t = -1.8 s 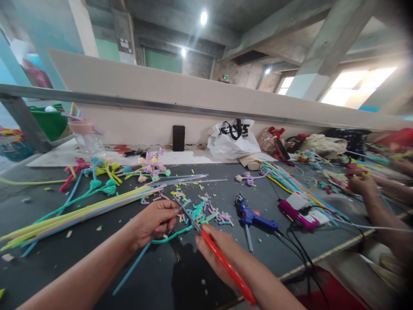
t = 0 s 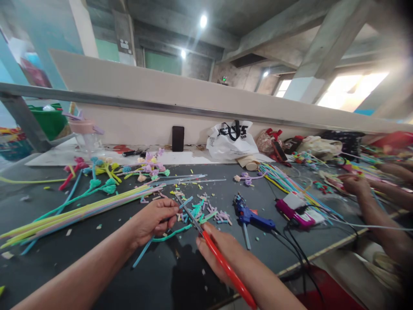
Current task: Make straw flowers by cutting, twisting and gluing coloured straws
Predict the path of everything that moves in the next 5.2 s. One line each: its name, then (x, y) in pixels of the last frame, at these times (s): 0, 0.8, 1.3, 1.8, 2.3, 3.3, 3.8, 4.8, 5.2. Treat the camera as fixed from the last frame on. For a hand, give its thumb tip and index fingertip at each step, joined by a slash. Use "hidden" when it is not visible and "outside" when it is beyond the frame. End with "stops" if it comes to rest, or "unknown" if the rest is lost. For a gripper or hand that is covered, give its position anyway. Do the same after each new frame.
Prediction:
red and yellow scissors: (209, 242) (209, 240) (210, 237) (217, 227) (209, 237) (208, 238) (210, 232) (208, 239) (208, 239)
light blue fuzzy straw: (159, 228) (159, 229) (161, 225) (164, 221) (164, 221) (166, 221) (168, 215) (171, 213) (175, 211)
right hand: (199, 241)/(202, 243) (198, 240)/(201, 243) (201, 237)/(207, 242) (207, 224)/(211, 233) (200, 237)/(205, 242) (199, 239)/(203, 242) (204, 234)/(207, 239) (200, 240)/(204, 243) (199, 240)/(204, 244)

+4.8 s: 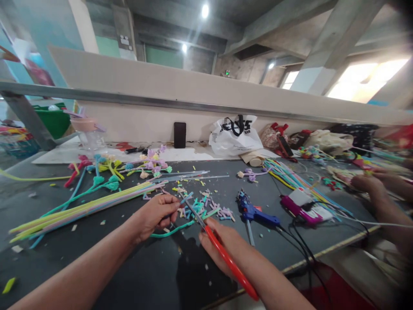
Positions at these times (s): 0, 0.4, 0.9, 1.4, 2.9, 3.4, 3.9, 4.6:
red and yellow scissors: (211, 236) (211, 236) (211, 236) (211, 236) (217, 226) (213, 232) (209, 233) (210, 231)
light blue fuzzy straw: (173, 209) (177, 208) (180, 204) (181, 203) (180, 204) (181, 200) stops
right hand: (203, 237)/(207, 240) (202, 237)/(206, 241) (203, 236)/(206, 240) (203, 239)/(207, 240) (210, 225)/(213, 232) (202, 231)/(208, 238) (201, 234)/(203, 238) (203, 232)/(206, 235)

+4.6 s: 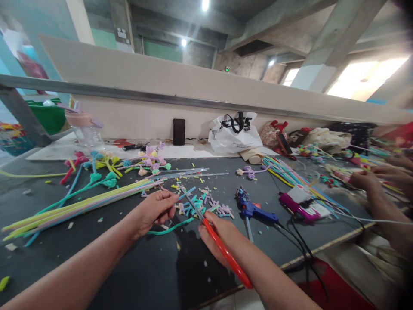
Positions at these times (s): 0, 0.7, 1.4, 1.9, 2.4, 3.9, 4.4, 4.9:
red and yellow scissors: (209, 228) (211, 224) (206, 228) (204, 229) (204, 234) (203, 230) (224, 217) (179, 182)
light blue fuzzy straw: (182, 196) (182, 196) (177, 197) (175, 201) (180, 206) (180, 206) hidden hidden
left hand: (179, 194)/(177, 204) (179, 199)/(176, 206) (179, 199)/(176, 204) (176, 194)/(175, 201) (181, 202)/(178, 207) (184, 202)/(180, 207) (177, 197)/(175, 196) (129, 196)/(131, 195)
right hand: (202, 229)/(205, 232) (203, 225)/(208, 230) (199, 231)/(204, 235) (199, 232)/(203, 236) (199, 232)/(199, 234) (204, 213)/(201, 235) (213, 215)/(214, 236) (178, 193)/(176, 176)

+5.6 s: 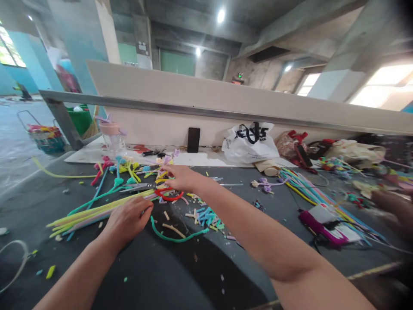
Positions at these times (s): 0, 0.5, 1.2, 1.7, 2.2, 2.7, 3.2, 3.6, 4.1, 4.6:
green fuzzy straw stem: (174, 240) (182, 231) (207, 210) (214, 197) (215, 200) (191, 261) (195, 238) (208, 234) (206, 237) (216, 245)
left hand: (152, 209)/(154, 209) (203, 233)/(203, 236) (215, 196)/(209, 203) (216, 198)/(209, 206) (210, 203)/(207, 210) (210, 223)/(205, 226) (207, 222)/(201, 229) (214, 206)/(209, 212) (212, 209)/(209, 217) (221, 219)/(214, 220)
right hand: (167, 184)/(160, 171) (225, 180)/(220, 176) (213, 199)/(210, 195) (213, 203)/(214, 200) (217, 198)/(214, 198) (205, 214)/(203, 215) (211, 215)/(210, 224) (213, 200)/(209, 199) (210, 202)/(210, 206) (304, 189)/(296, 173)

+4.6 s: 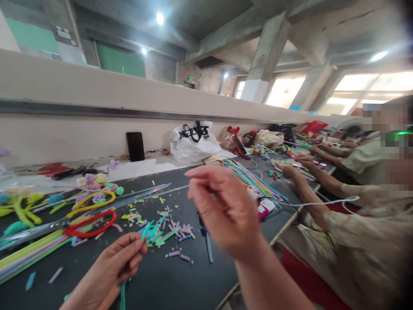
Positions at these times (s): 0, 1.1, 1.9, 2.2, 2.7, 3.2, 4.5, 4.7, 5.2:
green fuzzy straw stem: (123, 288) (130, 296) (125, 302) (125, 301) (122, 302) (119, 304) (111, 306) (112, 300) (112, 286)
blue glue gun: (204, 224) hidden (188, 265) (187, 265) (185, 266) (185, 262) (212, 208) stops
left hand: (146, 240)/(144, 242) (150, 242)/(151, 240) (149, 242)/(149, 237) (150, 244)/(150, 240) (149, 242)/(148, 241) (148, 241)/(146, 241) (133, 237)/(129, 241) (132, 235)/(129, 238) (130, 229)/(128, 234)

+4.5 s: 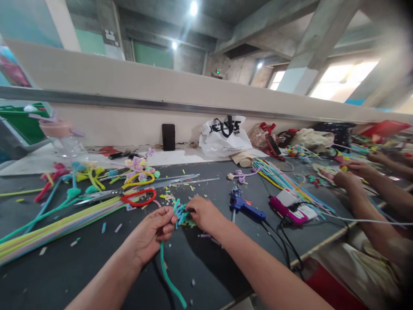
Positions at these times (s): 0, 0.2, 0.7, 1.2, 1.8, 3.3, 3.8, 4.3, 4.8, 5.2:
green fuzzy straw stem: (163, 263) (163, 259) (162, 248) (163, 248) (162, 252) (159, 252) (165, 249) (166, 249) (160, 254) (160, 253)
short blue straw piece: hidden hidden (187, 201) (184, 206) (183, 208) (182, 207) (184, 209) (185, 208) (178, 204) (179, 206)
left hand: (176, 215)/(172, 217) (175, 213)/(172, 215) (173, 207)/(171, 211) (181, 211)/(177, 217) (182, 213)/(179, 217) (175, 213)/(177, 215) (182, 219)/(183, 224) (182, 218)/(179, 223) (175, 213)/(173, 219) (176, 212)/(173, 218)
right hand: (194, 212)/(187, 212) (192, 208)/(188, 210) (190, 199)/(189, 200) (189, 206)/(189, 207) (190, 207)/(187, 212) (187, 208)/(186, 210) (188, 209)/(188, 210) (190, 206)/(186, 205) (189, 221)/(184, 223) (189, 206)/(186, 211)

